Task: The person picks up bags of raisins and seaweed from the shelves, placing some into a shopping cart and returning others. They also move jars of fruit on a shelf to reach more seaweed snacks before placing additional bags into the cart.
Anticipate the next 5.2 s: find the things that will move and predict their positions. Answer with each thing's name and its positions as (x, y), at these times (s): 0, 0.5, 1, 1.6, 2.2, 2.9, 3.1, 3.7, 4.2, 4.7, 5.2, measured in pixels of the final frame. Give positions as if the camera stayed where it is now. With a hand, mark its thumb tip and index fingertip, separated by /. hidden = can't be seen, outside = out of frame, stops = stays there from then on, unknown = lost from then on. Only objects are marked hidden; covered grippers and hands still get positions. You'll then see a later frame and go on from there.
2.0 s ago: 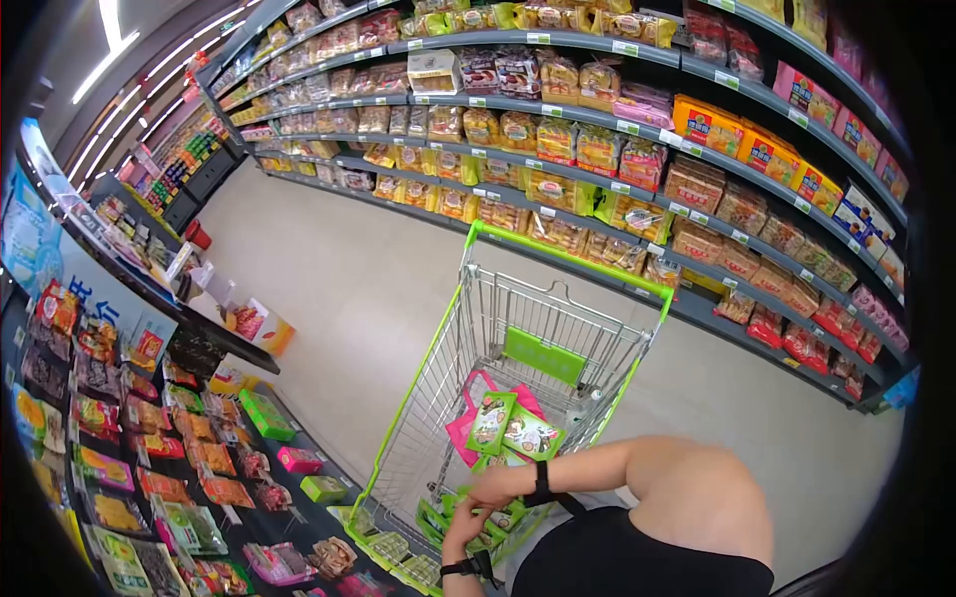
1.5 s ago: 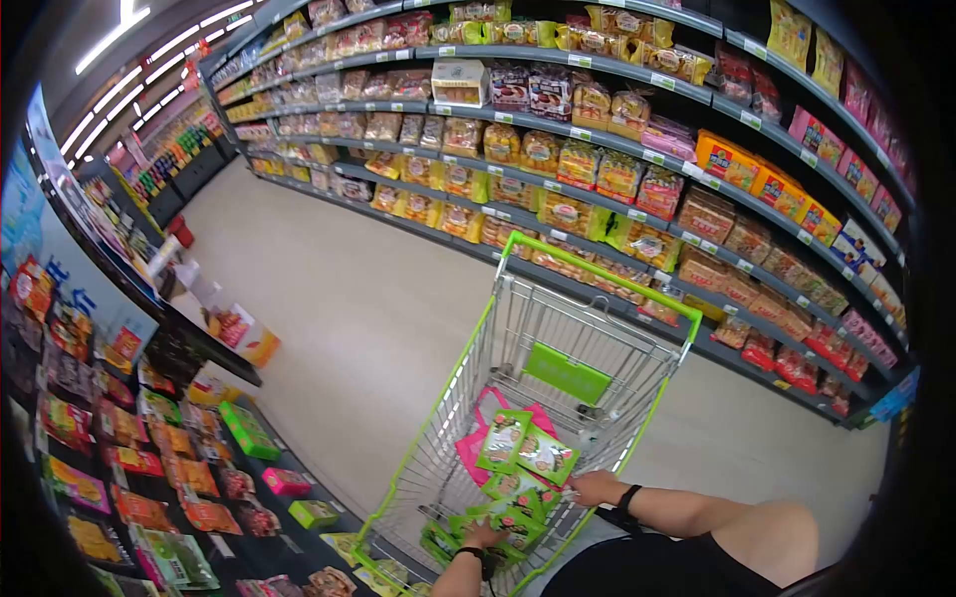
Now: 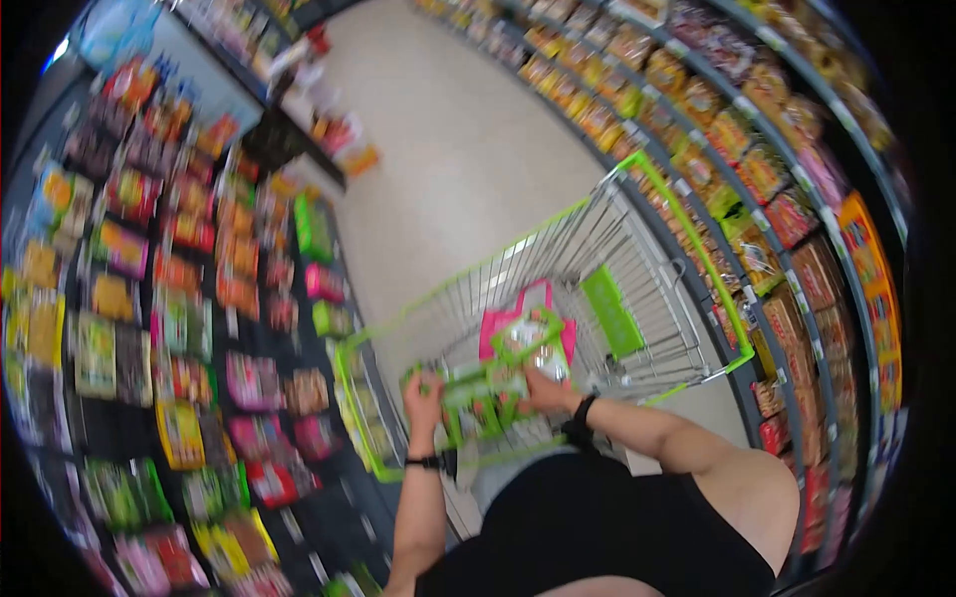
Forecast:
green and white sesame seaweed bag: (475, 391) (478, 427) (460, 571) outside outside hidden hidden hidden hidden hidden hidden
left hand: (438, 382)/(435, 381) (446, 443)/(431, 438) outside/(460, 596) outside outside outside outside outside stops
right hand: (511, 403)/(509, 369) (517, 416)/(512, 409) (464, 535)/(451, 527) outside outside unknown

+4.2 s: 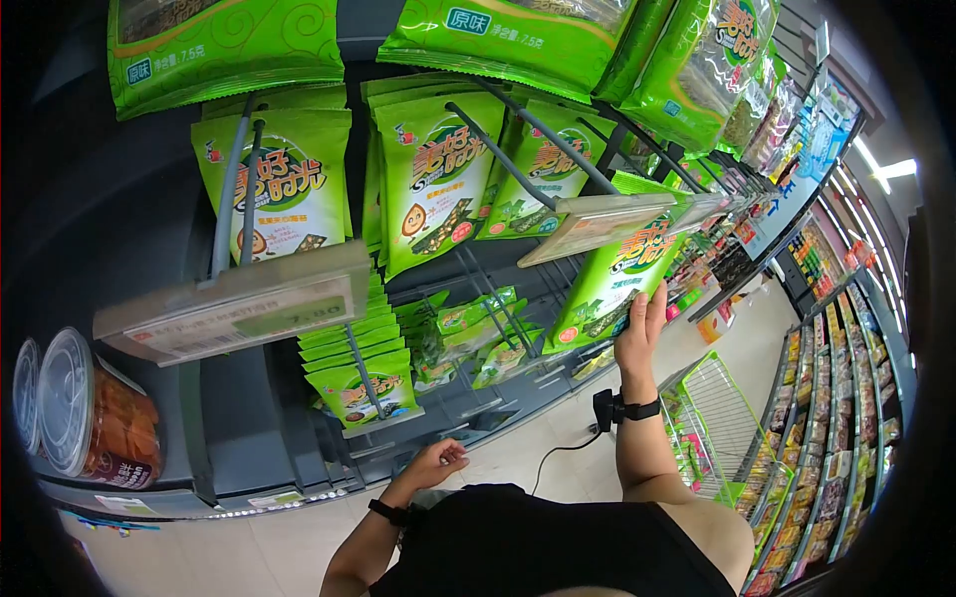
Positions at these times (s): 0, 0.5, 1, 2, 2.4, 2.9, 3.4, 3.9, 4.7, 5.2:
green and white sesame seaweed bag: (623, 266) (622, 263) (585, 221) hidden hidden hidden hidden hidden hidden hidden
green and white almond seaweed bag: (697, 459) (697, 459) (697, 459) (697, 459) (697, 459) (697, 459) (697, 459) (697, 459) (699, 459) (675, 467)
left hand: (468, 463)/(464, 454) (462, 457)/(457, 448) (456, 453)/(453, 444) (591, 450)/(587, 445) (702, 441)/(705, 435) (843, 371)/(853, 367) (852, 355)/(860, 354) (848, 371)/(854, 369) (774, 407)/(776, 395) (702, 472)/(697, 468)
right hand: (641, 294)/(644, 268) (643, 293)/(647, 268) (610, 253)/(604, 233) (797, 397)/(798, 378) (832, 455)/(833, 446) (853, 424)/(857, 426) (877, 387)/(877, 395) (872, 392)/(870, 400) (729, 445)/(726, 446) (697, 454)/(694, 453)

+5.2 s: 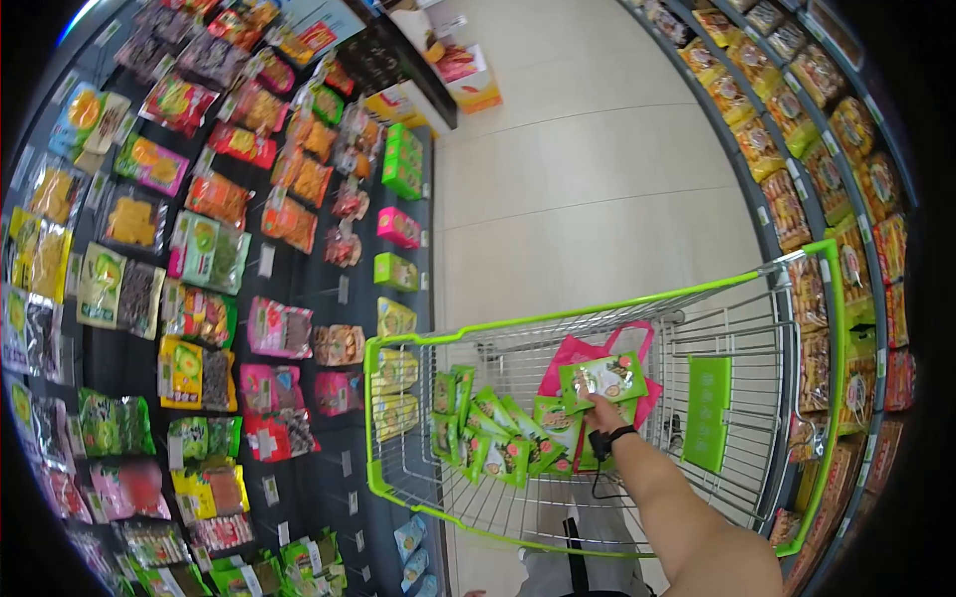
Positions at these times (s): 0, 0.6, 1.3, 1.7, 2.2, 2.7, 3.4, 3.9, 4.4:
green and white almond seaweed bag: (603, 382) (489, 477) outside outside outside outside outside stops
left hand: outside/(483, 589) outside outside outside outside outside outside stops
right hand: (586, 395)/(582, 393) (514, 526)/(502, 517) outside outside outside outside outside outside outside

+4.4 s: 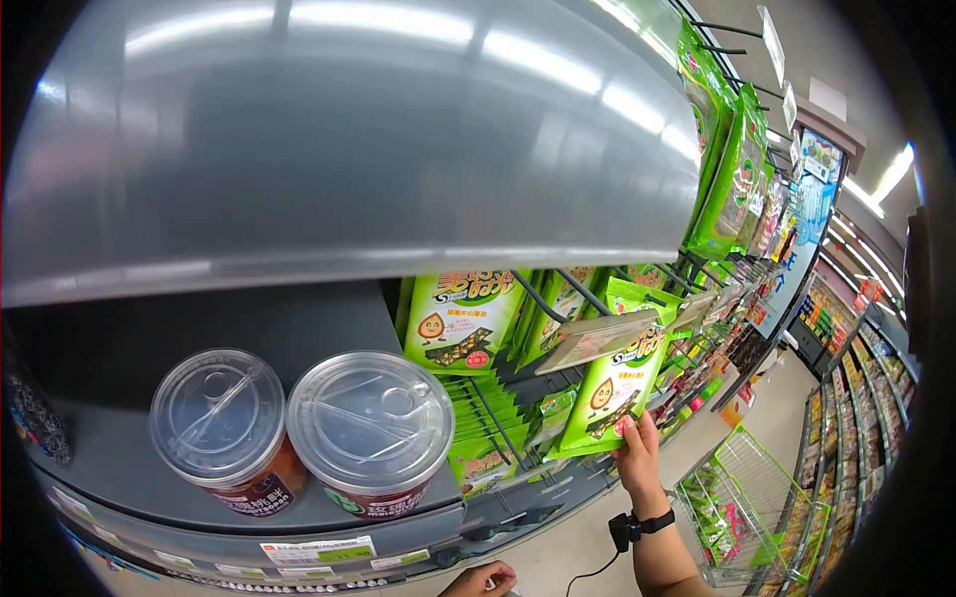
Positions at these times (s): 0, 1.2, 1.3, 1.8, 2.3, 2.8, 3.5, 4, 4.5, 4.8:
green and white almond seaweed bag: (620, 370) (566, 306) stops
green seaweed bag with clear window: (717, 474) (717, 474) (717, 474) (717, 474) (717, 474) (724, 466) (731, 460) (766, 451) (767, 454) (762, 464)
left hand: (514, 581)/(511, 577) (653, 566)/(645, 562) (672, 562)/(664, 558) (718, 567)/(713, 564) (762, 521)/(760, 523) (725, 474)/(726, 470) (731, 457)/(729, 456) (764, 451)/(758, 448) (768, 467)/(763, 463) (770, 489)/(765, 481)
right hand: (627, 417)/(620, 402) (698, 495)/(691, 484) (692, 519)/(682, 512) (721, 556)/(716, 553) (748, 545)/(742, 549) (784, 478)/(783, 481) (774, 476)/(772, 474) (781, 468)/(775, 469) (778, 460)/(775, 459) (778, 462)/(772, 454)

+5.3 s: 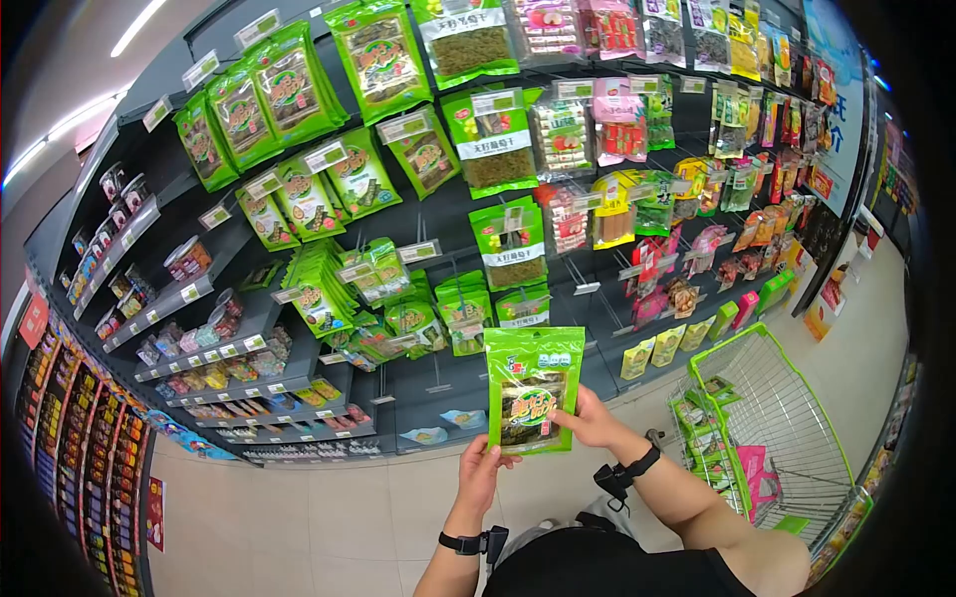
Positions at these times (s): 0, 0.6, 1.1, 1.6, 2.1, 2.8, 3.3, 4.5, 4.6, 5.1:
green seaweed bag with clear window: (533, 390) (460, 324) (441, 224) (421, 185) (415, 181) (423, 179) (425, 164) (422, 157) stops
left hand: (501, 447)/(504, 434) (441, 397)/(444, 388) (393, 383)/(394, 381) (378, 359)/(378, 358) (369, 360)/(370, 361) (377, 360)/(378, 360) (374, 362)/(375, 362) (543, 409)/(544, 407) (577, 423)/(578, 422) (730, 429)/(733, 426)
right hand: (549, 411)/(547, 386) (471, 336)/(473, 316) (442, 239)/(448, 225) (422, 195)/(431, 181) (416, 193)/(427, 180) (429, 186)/(439, 173) (430, 167)/(440, 167) (561, 420)/(563, 407) (587, 456)/(590, 445) (686, 506)/(688, 499)

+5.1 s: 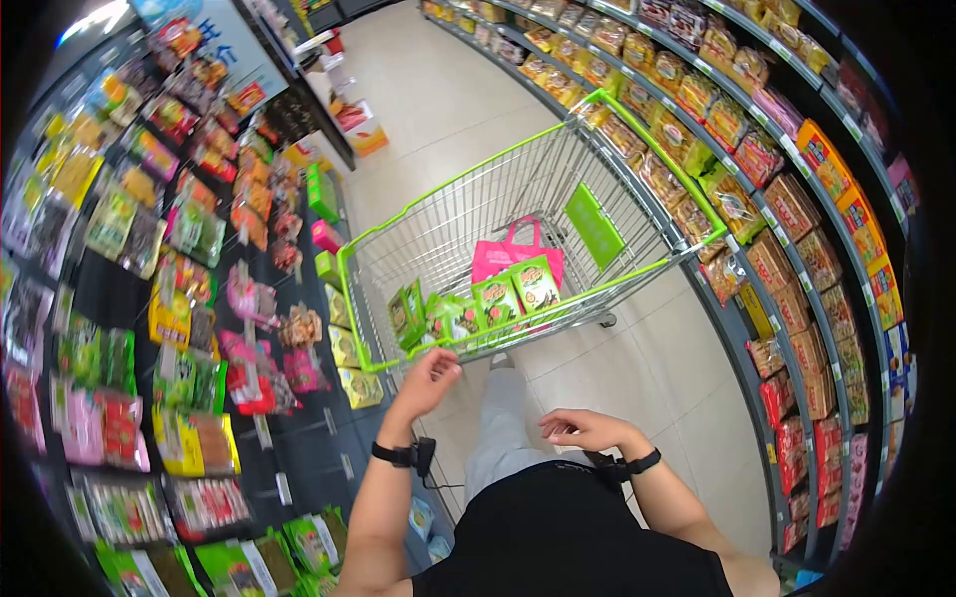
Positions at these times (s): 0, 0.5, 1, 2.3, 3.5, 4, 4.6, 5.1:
green seaweed bag with clear window: (406, 315) (402, 295) (400, 300) (443, 302) (425, 541) (437, 561) (450, 580) outside
left hand: (458, 368)/(454, 359) (419, 314)/(415, 317) (422, 313)/(415, 315) (478, 332)/(475, 334) (482, 543)/(485, 544) unknown
right hand: (552, 439)/(541, 425) (524, 300)/(525, 297) (498, 264)/(502, 264) outside outside unknown

